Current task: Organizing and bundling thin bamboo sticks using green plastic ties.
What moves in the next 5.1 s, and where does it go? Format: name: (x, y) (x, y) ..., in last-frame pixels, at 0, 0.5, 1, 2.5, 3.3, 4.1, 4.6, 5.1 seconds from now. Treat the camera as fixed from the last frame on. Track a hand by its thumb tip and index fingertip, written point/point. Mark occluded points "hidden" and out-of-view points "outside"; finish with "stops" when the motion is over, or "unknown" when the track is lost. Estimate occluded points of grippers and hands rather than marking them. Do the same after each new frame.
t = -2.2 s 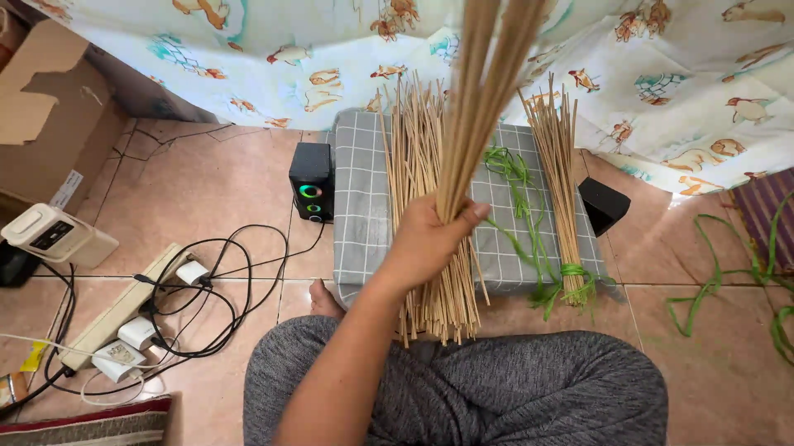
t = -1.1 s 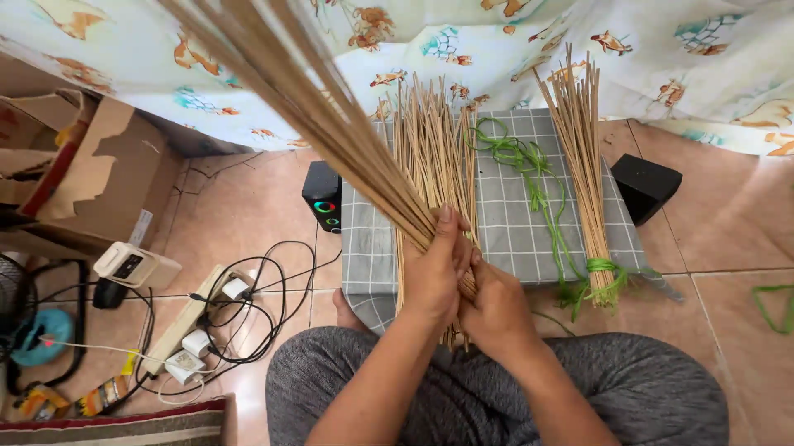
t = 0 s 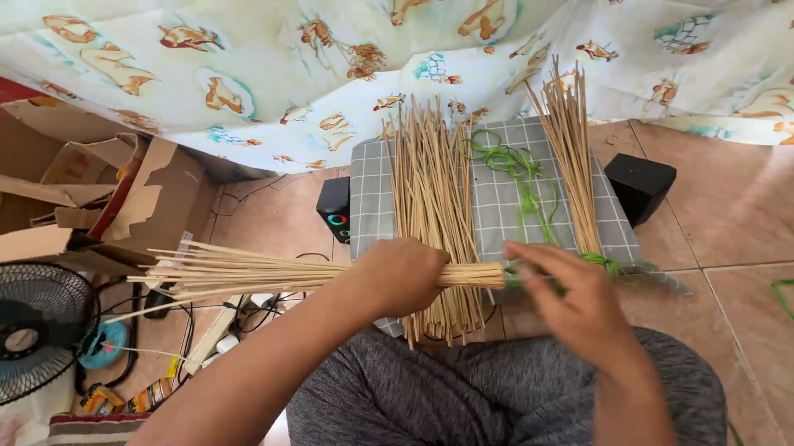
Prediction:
bundle of thin bamboo sticks: (325, 274) (344, 300) (355, 316) (291, 275) (336, 311) (269, 305) (294, 303) (295, 290)
green plastic tie: (519, 273) (486, 247) (479, 244) (481, 291) (480, 312) (449, 303) (451, 298) (449, 283)
left hand: (435, 283)/(423, 277) (445, 309)/(438, 288) (449, 304)/(466, 259) (443, 289)/(435, 295) (448, 310)/(446, 308) (423, 294)/(419, 300) (426, 290)/(422, 296) (421, 269)/(416, 273)
right hand: (523, 276)/(505, 242) (512, 260)/(507, 246) (479, 287)/(495, 232) (506, 302)/(497, 299) (480, 319)/(462, 294) (476, 392)/(469, 385) (467, 379)/(469, 375) (477, 381)/(467, 369)

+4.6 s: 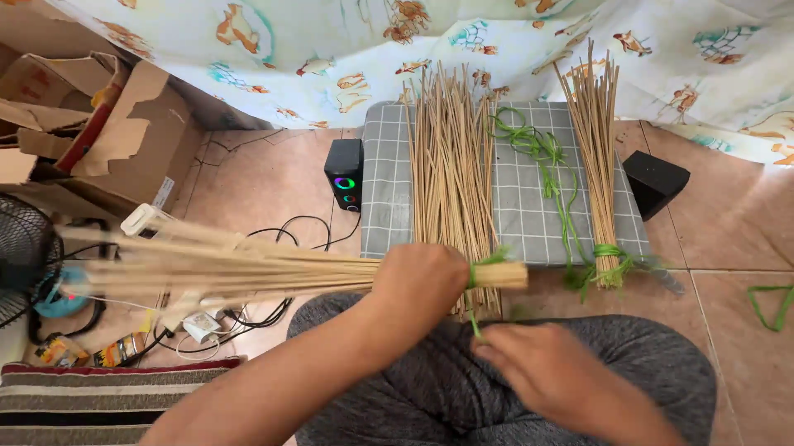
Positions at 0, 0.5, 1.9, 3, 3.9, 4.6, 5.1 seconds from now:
bundle of thin bamboo sticks: (304, 270) (308, 256) (376, 389) (461, 322) (456, 333) (462, 314) (463, 314)
green plastic tie: (473, 278) (476, 263) (503, 275) (496, 231) (501, 234) (513, 237) (516, 238)
left hand: (446, 268)/(441, 274) (445, 245)/(439, 249) (479, 288)/(487, 225) (485, 205)/(486, 222) (501, 230)/(506, 228) (480, 228)/(496, 226) (483, 231)/(496, 229)
right hand: (487, 359)/(487, 355) (500, 363)/(490, 350) (529, 296)/(519, 293) (529, 223)/(513, 238) (525, 235)/(495, 211) (506, 236)/(495, 234) (500, 232)/(495, 220)

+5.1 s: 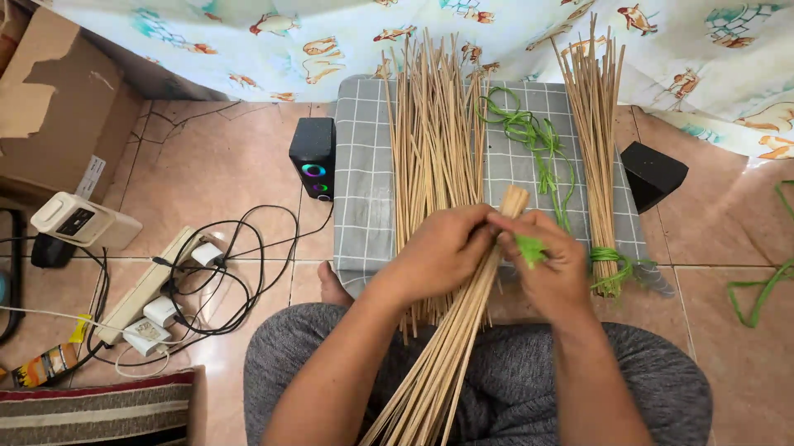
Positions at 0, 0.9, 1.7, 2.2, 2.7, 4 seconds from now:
bundle of thin bamboo sticks: (457, 328) (455, 328) (453, 321) (452, 321) (441, 338) (605, 138)
green plastic tie: (519, 243) (514, 229) (491, 231) (495, 236) (493, 236) hidden
left hand: (483, 235)/(496, 232) (499, 237)/(511, 229) (488, 231)/(497, 233) (484, 223)/(498, 214) (465, 228)/(476, 191) (386, 201)/(381, 194)
right hand: (498, 233)/(493, 219) (519, 218)/(528, 203) (497, 241)/(501, 226) (523, 236)/(516, 251) (491, 269)/(475, 266) (610, 192)/(626, 186)

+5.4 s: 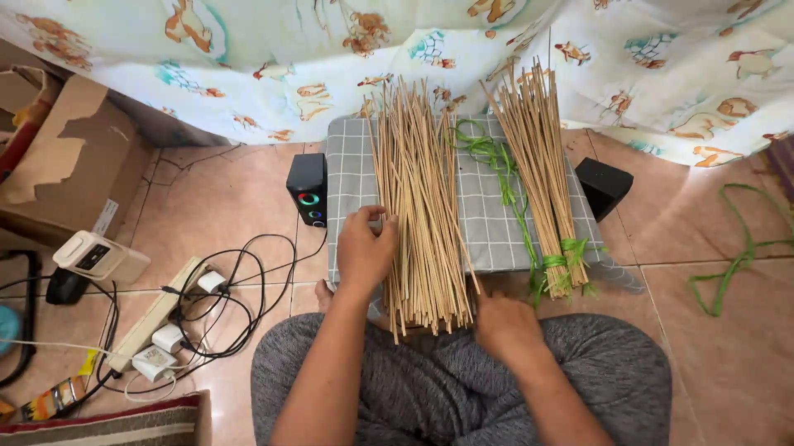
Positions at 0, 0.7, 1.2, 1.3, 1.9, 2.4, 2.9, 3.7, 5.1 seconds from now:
left hand: (394, 220)/(384, 214) (396, 230)/(377, 208) (403, 225)/(378, 201) (401, 225)/(376, 202) (399, 226)/(374, 193) (407, 233)/(377, 195) (394, 224)/(373, 190) (389, 210)/(383, 210) (391, 208)/(383, 209)
right hand: (489, 320)/(484, 302) (480, 323)/(490, 311) (485, 329)/(489, 308) (490, 324)/(493, 314) (425, 266)/(422, 229) (423, 267)/(422, 226) (422, 260)/(420, 233) stops

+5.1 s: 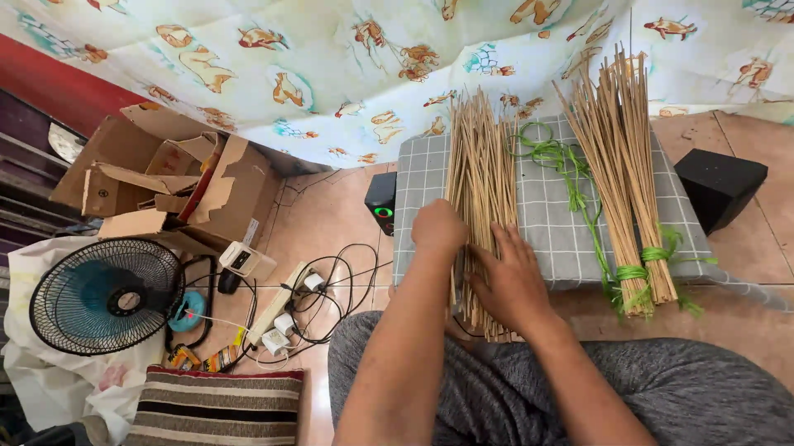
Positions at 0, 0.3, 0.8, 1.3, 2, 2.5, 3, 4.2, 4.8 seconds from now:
bundle of thin bamboo sticks: hidden hidden hidden hidden (452, 204) (455, 205) (446, 217) (487, 144) (476, 115)
left hand: (449, 223)/(445, 223) (447, 220)/(443, 222) (450, 225)/(450, 227) (464, 219)/(462, 221) (456, 231)/(447, 229) (468, 232)/(449, 227) (453, 230)/(455, 233) (457, 242)/(451, 196) (452, 221)/(452, 202)
right hand: (473, 275)/(472, 247) (472, 275)/(472, 249) (477, 279)/(474, 248) (480, 278)/(479, 251) (473, 275)/(471, 248) (469, 275)/(472, 249) (466, 265)/(472, 253) (424, 179)/(428, 149) (397, 189)/(394, 161)

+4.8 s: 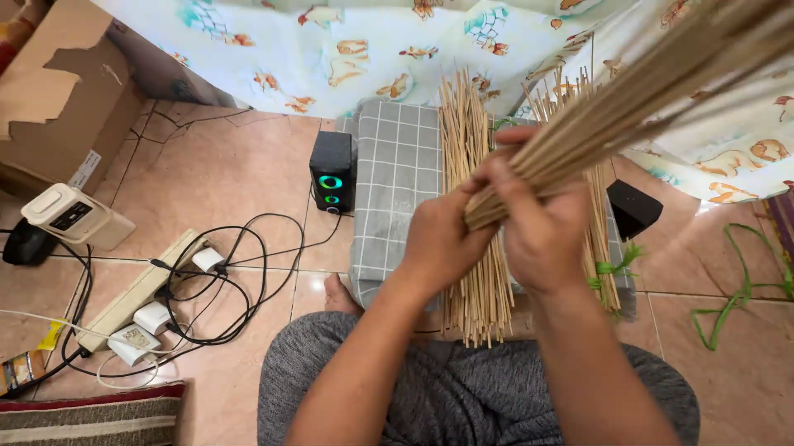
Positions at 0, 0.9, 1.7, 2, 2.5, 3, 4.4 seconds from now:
bundle of thin bamboo sticks: (620, 105) (435, 107) (428, 110) (414, 109) (438, 107) (459, 122) (380, 128)
left hand: (494, 217)/(493, 194) (461, 169)/(457, 178) (461, 174)/(460, 178) (452, 175)/(462, 167) (465, 177)/(471, 173) (502, 204)/(512, 187) (468, 175)/(471, 177)
right hand: (494, 171)/(501, 133) (502, 263)/(505, 235) (481, 267)/(483, 251) (501, 262)/(499, 240) (514, 263)/(514, 233) (514, 261)/(517, 239) (532, 242)/(528, 233)

